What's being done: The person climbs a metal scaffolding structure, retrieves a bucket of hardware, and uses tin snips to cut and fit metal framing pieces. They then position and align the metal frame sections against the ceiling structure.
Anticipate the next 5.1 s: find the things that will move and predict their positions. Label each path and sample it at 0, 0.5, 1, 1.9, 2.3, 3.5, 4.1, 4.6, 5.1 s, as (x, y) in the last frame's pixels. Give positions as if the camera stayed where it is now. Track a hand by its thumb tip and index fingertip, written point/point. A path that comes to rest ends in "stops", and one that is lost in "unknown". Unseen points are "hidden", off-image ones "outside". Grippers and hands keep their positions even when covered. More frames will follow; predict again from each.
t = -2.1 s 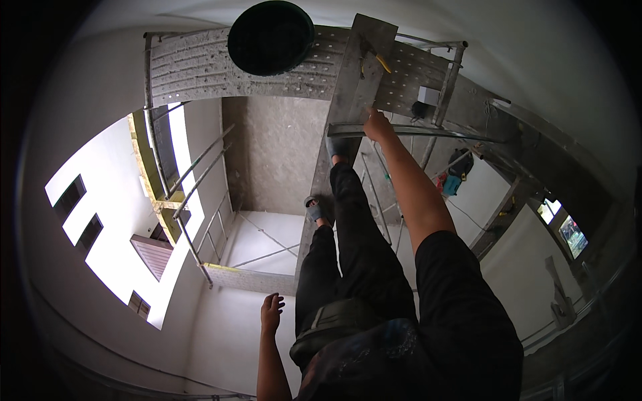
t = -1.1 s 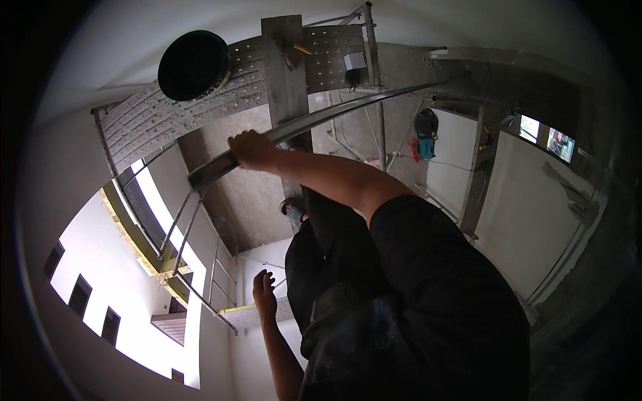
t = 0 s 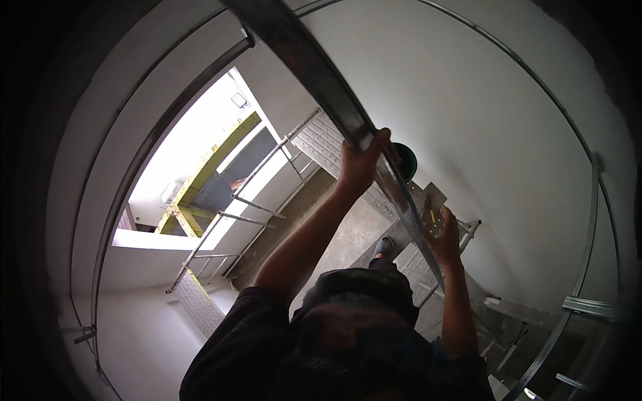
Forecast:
long galvanized metal framing channel: (386, 175) (374, 211) (340, 246) (317, 234) (318, 225) (379, 260) (385, 266) (411, 269) (438, 279)
left hand: (384, 135)/(386, 144) (302, 136)/(308, 141) (203, 195)/(214, 198) (269, 205)/(247, 214) (368, 239)/(362, 241) (279, 214)/(282, 223) (259, 208)/(255, 218) (281, 202)/(293, 208) (293, 186)/(309, 197)
right hand: (420, 229)/(444, 205) (409, 249)/(428, 231) (349, 273)/(354, 247) (326, 246)/(334, 234) (320, 232)/(326, 220) (420, 287)/(423, 269) (393, 278)/(396, 270) (382, 262)/(387, 251) (483, 298)/(477, 292)

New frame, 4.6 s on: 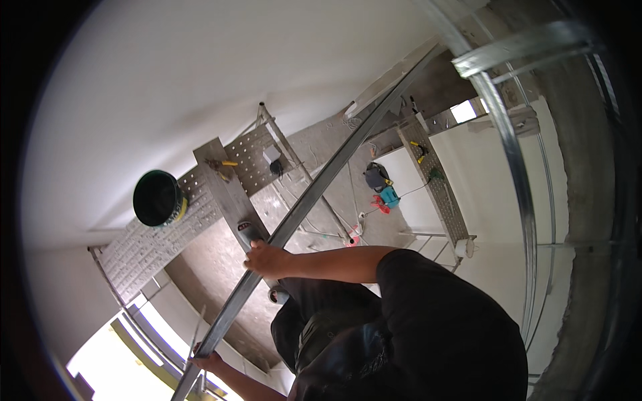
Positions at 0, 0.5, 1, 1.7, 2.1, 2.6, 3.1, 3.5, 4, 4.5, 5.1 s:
long galvanized metal framing channel: (280, 239) (300, 223) (327, 161) (333, 116) (323, 116) (328, 115) (325, 115) (324, 119) (331, 125) (319, 121) (322, 122)
left hand: (188, 358)/(193, 346) (170, 354)/(180, 341) (145, 341)/(150, 324) (124, 288)/(124, 283) (130, 283)/(123, 277) (128, 284)/(122, 279) (128, 285)/(122, 281) (129, 284)/(123, 281) (129, 281)/(123, 279) (127, 283)/(121, 282) (124, 282)/(119, 280)
right hand: (262, 274)/(250, 263) (357, 162)/(344, 164) (387, 114)/(376, 113) (378, 84)/(372, 87) (370, 89)/(363, 87) (394, 86)/(385, 80) (390, 83)/(380, 77) (380, 87)/(369, 84) (372, 92)/(368, 94) (365, 93)/(359, 94) (370, 94)/(362, 92)

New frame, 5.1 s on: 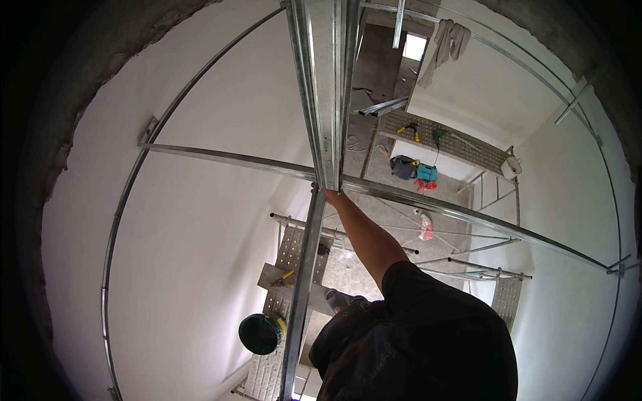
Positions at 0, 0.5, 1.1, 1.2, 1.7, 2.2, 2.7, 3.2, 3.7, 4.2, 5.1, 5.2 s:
long galvanized metal framing channel: (313, 225) (309, 226) (304, 225) (303, 226) (302, 227) (305, 227) (304, 228) (304, 227) (289, 226) (288, 221) (294, 212) (293, 212)
left hand: (274, 399)/(270, 400) (275, 400)/(270, 400) (273, 398)/(269, 398) (272, 398)/(268, 398) (270, 398)/(266, 397) (270, 399)/(267, 396) (273, 395)/(269, 395) (270, 397)/(266, 397) (267, 398)/(259, 398) outside (266, 382)/(254, 386) (268, 380)/(256, 383)
right hand: (324, 169)/(318, 173) (330, 160)/(315, 160) (320, 161)/(315, 161) (317, 161)/(314, 162) (319, 161)/(313, 162) (328, 162)/(318, 160) (328, 158)/(317, 155) (325, 157)/(317, 157) (299, 154)/(300, 154) (293, 157)/(296, 152) (309, 150)/(302, 151) (309, 151)/(302, 153)

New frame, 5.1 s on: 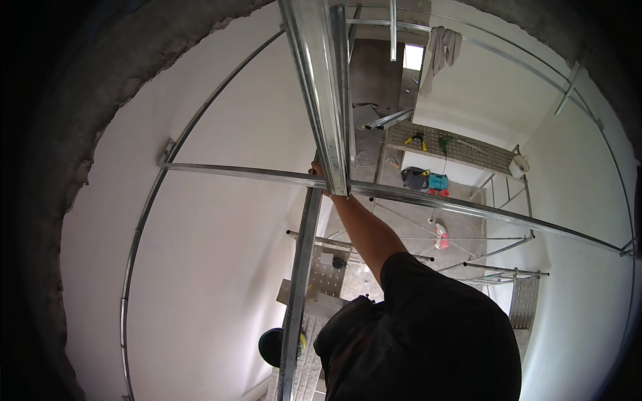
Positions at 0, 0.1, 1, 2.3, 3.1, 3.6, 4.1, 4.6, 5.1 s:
long galvanized metal framing channel: (309, 225) (308, 225) (362, 310) (366, 310) (360, 294) (335, 318) (335, 335) (334, 340) (361, 276)
left hand: (285, 392)/(273, 396) (288, 390)/(275, 394) (335, 333)/(323, 345) (379, 263)/(358, 255) (348, 359)/(344, 350) (344, 321)/(341, 324) (341, 341)/(339, 342) (347, 338)/(340, 338) (375, 277)/(361, 275)
right hand: (319, 165)/(314, 167) (320, 166)/(313, 168) (361, 219)/(362, 224) (368, 312)/(371, 314) (351, 229)/(358, 233) (340, 297)/(345, 285) (360, 220)/(362, 200) (353, 218)/(355, 216) (360, 252)/(363, 256)

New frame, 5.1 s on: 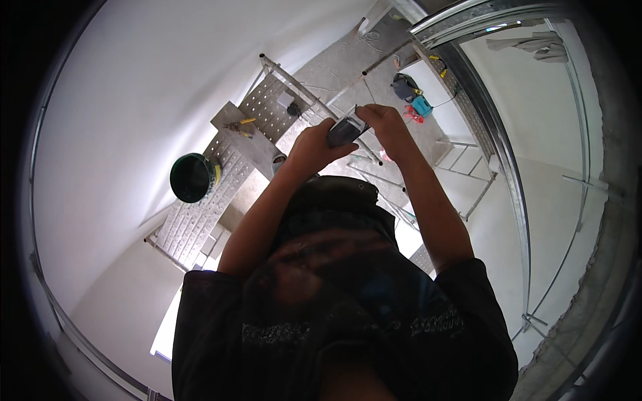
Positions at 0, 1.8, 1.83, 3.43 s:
long galvanized metal framing channel: (339, 136) (267, 207) (267, 207) (243, 216)
left hand: (355, 148)/(337, 135) (354, 151)/(338, 152) (354, 151)/(338, 152) (309, 148)/(274, 126)
right hand: (359, 111)/(354, 117) (377, 143)/(373, 128) (376, 142)/(373, 128) (311, 105)/(302, 110)

